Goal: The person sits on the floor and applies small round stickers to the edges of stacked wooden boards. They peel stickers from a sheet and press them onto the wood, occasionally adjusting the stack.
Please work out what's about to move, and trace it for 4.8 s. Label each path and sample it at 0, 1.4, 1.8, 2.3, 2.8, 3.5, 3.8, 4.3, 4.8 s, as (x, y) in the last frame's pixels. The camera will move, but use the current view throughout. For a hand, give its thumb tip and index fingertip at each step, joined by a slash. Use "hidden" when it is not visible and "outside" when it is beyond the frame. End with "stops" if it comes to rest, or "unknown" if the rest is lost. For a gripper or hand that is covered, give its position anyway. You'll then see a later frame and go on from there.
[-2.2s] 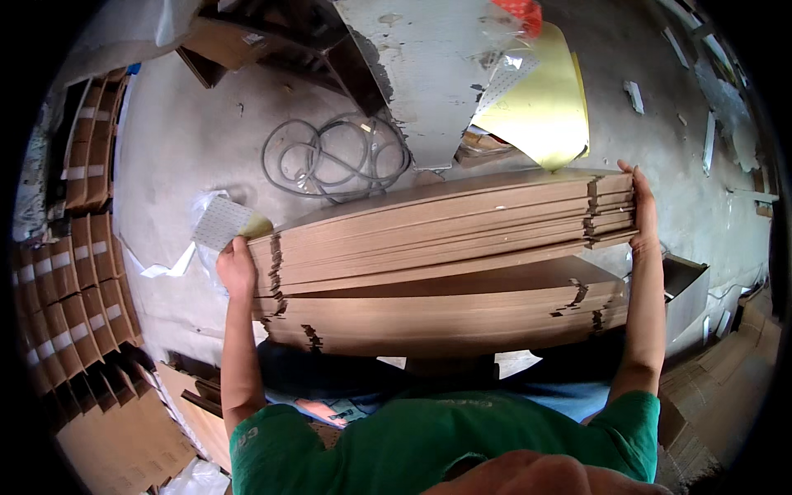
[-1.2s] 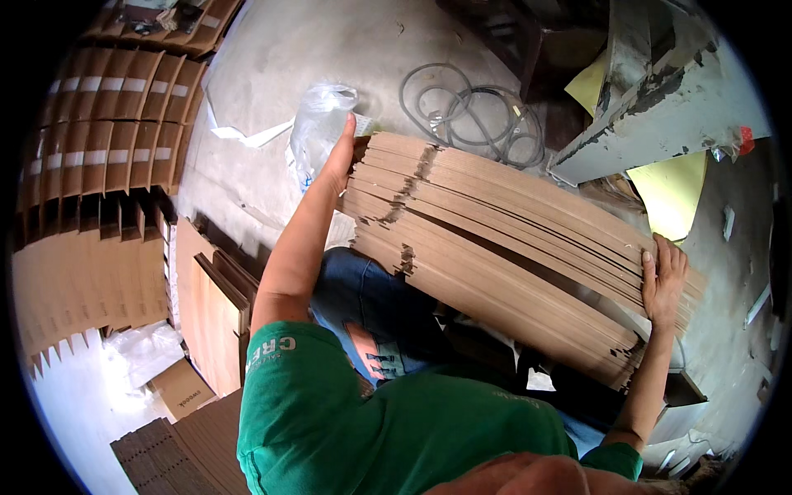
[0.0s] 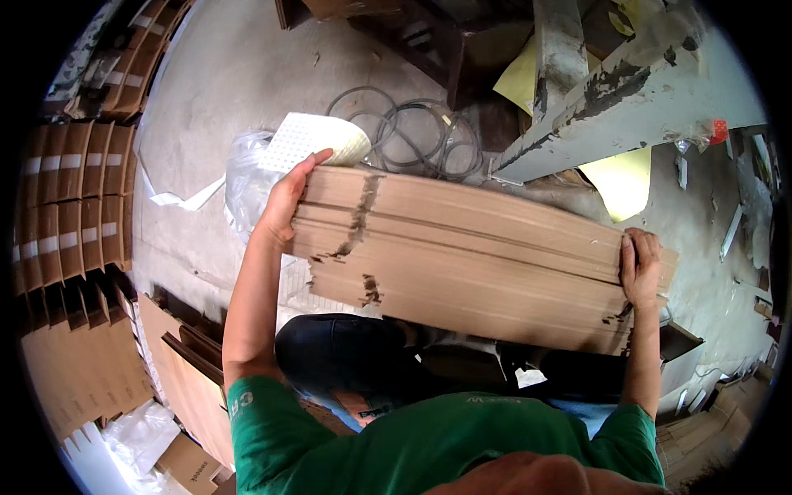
sheet of small round stickers: (312, 140) (272, 174) (244, 189) (261, 170) (278, 174) (276, 167) (265, 185) (240, 203) (262, 224)
thick stack of brown notched boards: (483, 229) (518, 188) stops
thin bundle of brown notched boards: (476, 297) (497, 255) (502, 246) (497, 250) (492, 259) (480, 332) (479, 317) (488, 277) (511, 275)
left hand: (310, 157)/(333, 154) (269, 185)/(258, 181) (284, 166)/(267, 171) (290, 165)/(274, 163) (289, 193)/(274, 188) (293, 189)/(280, 170) (299, 165)/(297, 162) (284, 212)/(249, 207) (312, 212)/(286, 209)
right hand: (628, 239)/(628, 233) (679, 290)/(675, 287) (670, 278)/(651, 269) (650, 275)/(650, 266) (656, 290)/(651, 285) (636, 331)/(633, 327) (646, 321)/(640, 319) (653, 317)/(643, 310) (667, 294)/(657, 288)

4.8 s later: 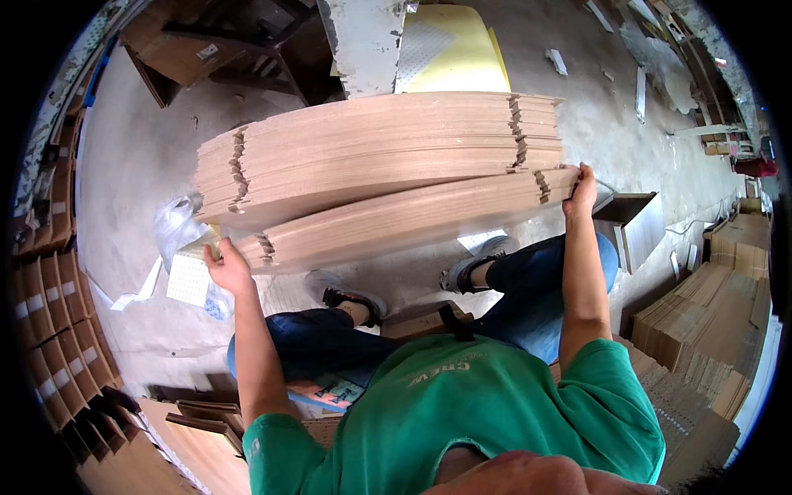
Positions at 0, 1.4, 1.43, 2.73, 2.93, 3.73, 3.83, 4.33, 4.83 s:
sheet of small round stickers: (192, 266) (458, 301) (460, 302) (460, 321) (457, 320) (440, 324) (438, 324) (373, 298) (201, 247)
thin bundle of brown notched boards: (402, 213) (402, 196) stops
left hand: (224, 239)/(207, 248) (445, 313)/(443, 275) (447, 311)/(444, 273) (456, 285)/(453, 271) (451, 281)/(449, 265) (425, 275)/(428, 265) (424, 274)/(427, 264) (348, 279)/(349, 260) (222, 231)/(223, 243)
right hand: (582, 165)/(568, 165) (489, 310)/(494, 246) (488, 310)/(491, 248) (486, 275)/(482, 267) (481, 270)/(477, 258) (463, 290)/(449, 278) (460, 291)/(447, 281) (491, 227)/(478, 221) (483, 224)/(479, 226)

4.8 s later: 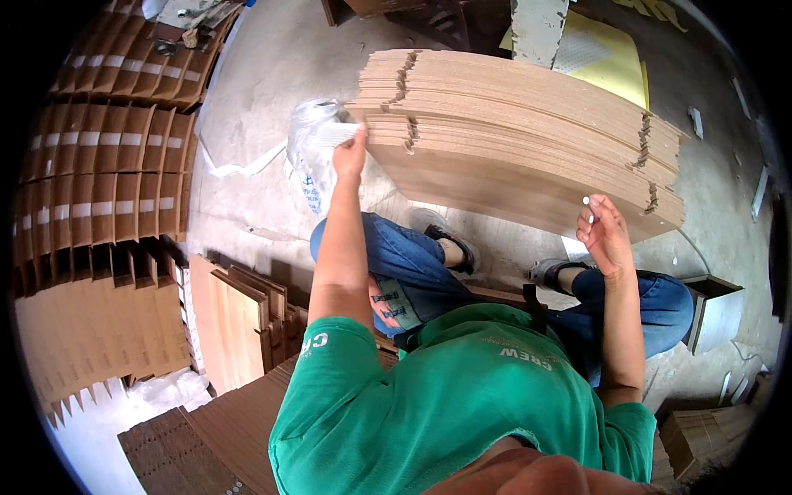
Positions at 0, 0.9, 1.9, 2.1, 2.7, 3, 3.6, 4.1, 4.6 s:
sheet of small round stickers: (337, 134) (336, 143) (334, 151) (340, 157) (335, 145) (338, 142) stops
small round white stickers: (588, 207) (580, 211) (588, 213) (603, 209) (711, 220) (693, 220) hidden hidden hidden
left hand: (362, 128)/(357, 141) (362, 150)/(355, 149) (355, 158)/(354, 157) (349, 160)/(349, 154) (352, 161)/(350, 151) (354, 148)/(349, 146) (360, 139)/(360, 147) (357, 146)/(354, 149) (351, 175)/(353, 152)
right hand: (596, 202)/(592, 202) (588, 202)/(582, 206) (597, 207)/(591, 209) (608, 202)/(602, 205) (716, 224)/(710, 223) (704, 223)/(701, 220) (655, 221)/(658, 223) (681, 225)/(678, 229) (673, 229)/(677, 218)

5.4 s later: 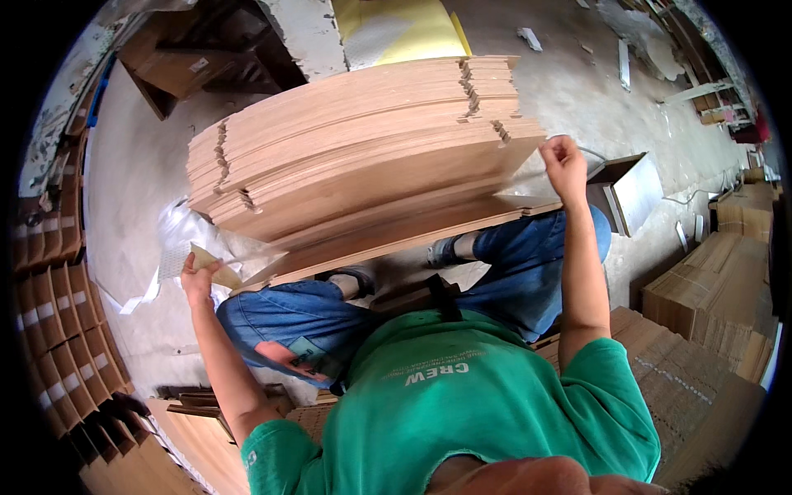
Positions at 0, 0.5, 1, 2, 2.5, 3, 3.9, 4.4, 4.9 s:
sheet of small round stickers: (192, 256) (287, 211) (330, 221) (201, 235) (202, 240) (202, 234) (289, 183) (352, 189) (365, 230)
left hand: (214, 258)/(200, 251) (291, 233)/(274, 206) (323, 231)/(316, 200) (216, 220)/(220, 229) (219, 239)/(213, 234) (220, 223)/(222, 231) (295, 217)/(274, 186) (358, 214)/(347, 180) (342, 197)/(345, 184)
right hand: (543, 147)/(549, 155) (397, 188)/(388, 180) (381, 201)/(363, 191) (529, 149)/(545, 154) (530, 147)/(535, 140) (533, 150)/(545, 153) (464, 167)/(461, 144) (390, 201)/(375, 166) (394, 176)/(390, 174)

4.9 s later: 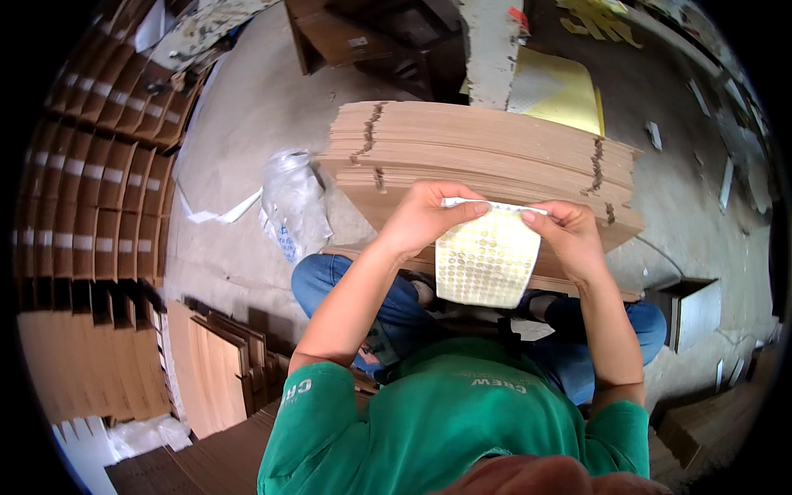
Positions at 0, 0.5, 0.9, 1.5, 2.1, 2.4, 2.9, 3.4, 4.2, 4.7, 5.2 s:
sheet of small round stickers: (488, 247) (487, 241) (472, 257) (471, 232) (240, 224) (335, 201) (316, 200) (323, 195) (331, 200) (328, 197) (432, 212)
left hand: (483, 212)/(487, 203) (474, 212)/(480, 204) (474, 227)/(488, 206) (434, 226)/(452, 196) (283, 185)/(281, 179) (340, 180)/(340, 192) (321, 207)/(319, 191) (331, 182)/(328, 191) (324, 212)/(330, 189) (328, 194)/(324, 192) (422, 223)/(415, 190)
right hand: (527, 215)/(523, 212) (534, 215)/(536, 205) (495, 225)/(482, 209) (492, 252)/(482, 239) (625, 233)/(625, 234) (626, 231)/(634, 242) (644, 238)/(646, 231) (622, 230)/(633, 239) (629, 238)/(638, 229) (644, 235)/(654, 241) (564, 223)/(566, 219)

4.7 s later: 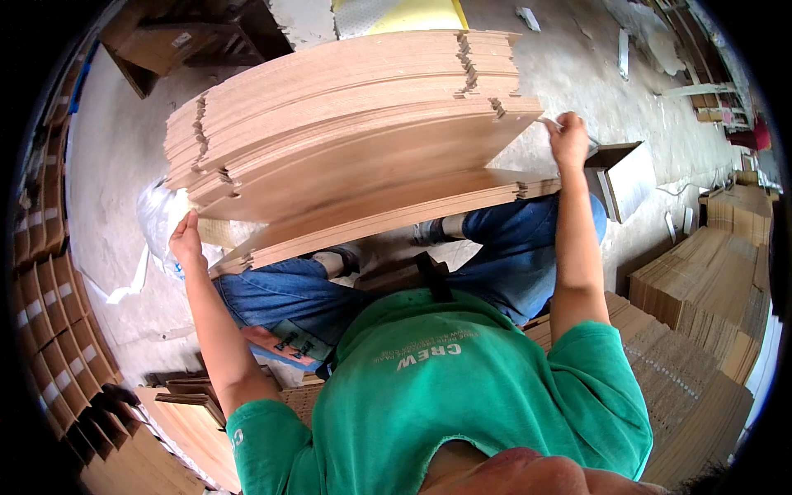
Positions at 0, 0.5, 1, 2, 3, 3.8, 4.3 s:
sheet of small round stickers: (196, 218) (277, 194) (327, 220) (355, 192) (363, 229) (189, 222) (207, 224)
small round white stickers: hidden hidden hidden hidden hidden (426, 137) (539, 110)
left hand: (194, 215)/(190, 214) (272, 212)/(249, 180) (346, 212)/(327, 160) (351, 192)/(341, 160) (339, 176)/(346, 160) (189, 195)/(188, 204) (200, 215)/(193, 201)
right hand: (545, 118)/(559, 121) (439, 139)/(440, 133) (347, 199)/(332, 190) (522, 111)/(532, 116) (374, 189)/(357, 170) (444, 126)/(431, 123) (554, 107)/(545, 100)

